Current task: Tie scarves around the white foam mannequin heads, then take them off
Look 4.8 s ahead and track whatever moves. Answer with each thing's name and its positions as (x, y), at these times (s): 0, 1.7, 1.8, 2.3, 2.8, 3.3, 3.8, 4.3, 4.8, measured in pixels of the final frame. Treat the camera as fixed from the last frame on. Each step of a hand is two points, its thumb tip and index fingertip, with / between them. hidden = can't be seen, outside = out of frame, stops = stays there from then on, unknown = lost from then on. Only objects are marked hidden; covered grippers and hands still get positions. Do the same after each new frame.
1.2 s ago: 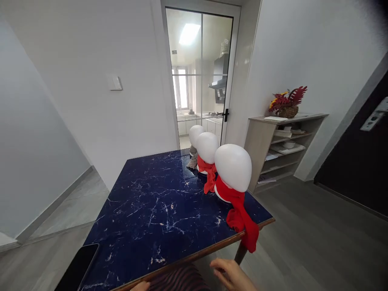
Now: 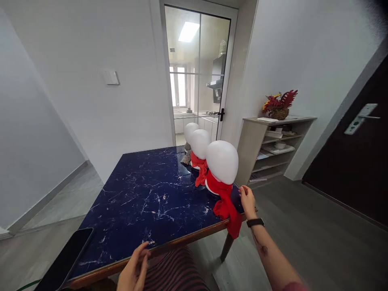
white foam mannequin head: (222, 162) (152, 161) stops
bright red scarf: (225, 200) (162, 201) (161, 197) stops
left hand: (154, 249)/(155, 237) (151, 178)/(152, 175) (151, 178)/(151, 174) (152, 180)/(150, 174) (150, 184)/(147, 181) (153, 182)/(152, 182) (158, 187)/(157, 182) (155, 186)/(157, 185) (151, 190)/(151, 184)
right hand: (241, 185)/(239, 186) (167, 173)/(169, 171) (166, 173)/(168, 170) (168, 174)/(170, 171) (169, 181)/(169, 175) (166, 182)/(166, 179) (165, 184)/(162, 183) (163, 187)/(160, 184) (162, 185)/(163, 187)

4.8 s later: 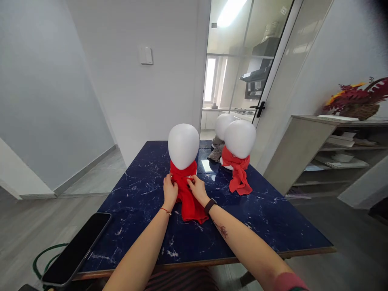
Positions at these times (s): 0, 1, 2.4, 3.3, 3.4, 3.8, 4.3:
left hand: (174, 182)/(174, 175) (181, 184)/(181, 178) (165, 179)/(159, 173) (181, 187)/(186, 185) (179, 186)/(183, 185) (180, 185)/(187, 181) (177, 187)/(181, 182)
right hand: (188, 179)/(188, 182) (189, 183)/(187, 180) (205, 173)/(203, 174) (190, 181)/(188, 170) (190, 181)/(188, 171) (190, 179)/(188, 175) (188, 182)/(185, 177)

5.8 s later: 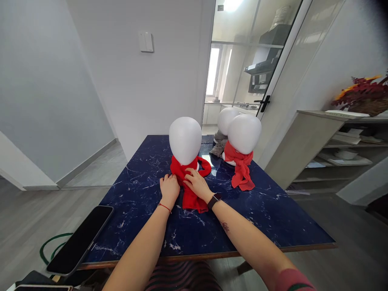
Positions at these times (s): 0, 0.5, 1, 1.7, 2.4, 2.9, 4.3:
bright red scarf: (184, 180) (184, 183) (184, 183) (181, 175) (181, 175) (184, 178) (179, 174)
left hand: (175, 181)/(177, 178) (167, 177)/(164, 167) (178, 178)/(176, 176) (176, 177)/(176, 168) (179, 179)/(173, 166) (179, 176)/(172, 167) (184, 173)/(170, 167)
right hand: (185, 181)/(184, 181) (206, 167)/(206, 170) (186, 177)/(184, 175) (184, 183)/(183, 182) (183, 181)/(187, 179) (197, 173)/(197, 178) (190, 170)/(189, 174)

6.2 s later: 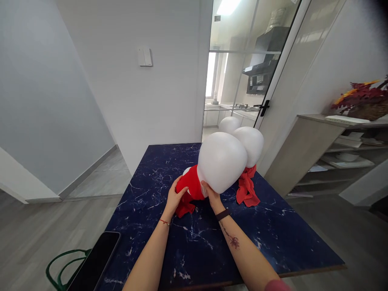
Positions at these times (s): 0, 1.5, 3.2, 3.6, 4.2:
white foam mannequin head: hidden hidden (211, 157) (186, 148) (157, 138)
bright red scarf: (190, 186) (204, 215) (175, 162) (175, 162) (178, 164)
left hand: (186, 186)/(181, 176) (173, 195)/(173, 186) (186, 195)/(189, 195) (186, 198)/(191, 197) (186, 199)/(192, 198)

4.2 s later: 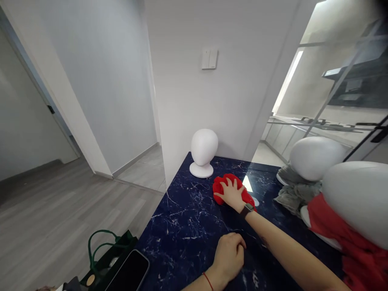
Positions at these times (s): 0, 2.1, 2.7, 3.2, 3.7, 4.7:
bright red scarf: (229, 189) (250, 189) (250, 189) (250, 189) hidden hidden
white foam mannequin head: (358, 202) (358, 202) (378, 202) (377, 209) (248, 203) (252, 203)
coral red scarf: (355, 251) (355, 251) (355, 244) (341, 249) (241, 251) (244, 254)
left hand: (238, 248)/(249, 252) outside outside (263, 262)/(266, 257) unknown
right hand: (217, 192)/(221, 181) outside (358, 261)/(370, 250) (343, 260)/(338, 253) (243, 277)/(239, 264) (247, 264)/(244, 250)

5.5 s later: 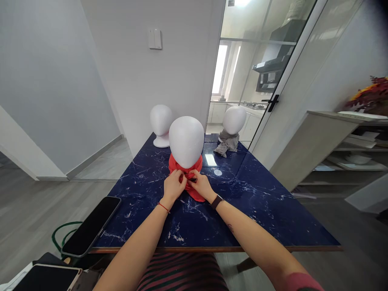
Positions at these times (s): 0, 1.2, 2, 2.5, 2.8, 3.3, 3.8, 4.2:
left hand: (183, 176)/(184, 177) (165, 175)/(166, 173) (153, 177)/(152, 171) (175, 177)/(173, 172) (176, 174)/(173, 174) (165, 173)/(162, 167) (167, 171)/(166, 167) (174, 172)/(170, 164)
right hand: (188, 181)/(188, 174) (188, 178)/(190, 177) (191, 176)/(193, 177) (189, 178)/(191, 177) (190, 177)/(192, 177) (199, 170)/(201, 171) (214, 164)/(216, 162) (206, 167)/(209, 160)

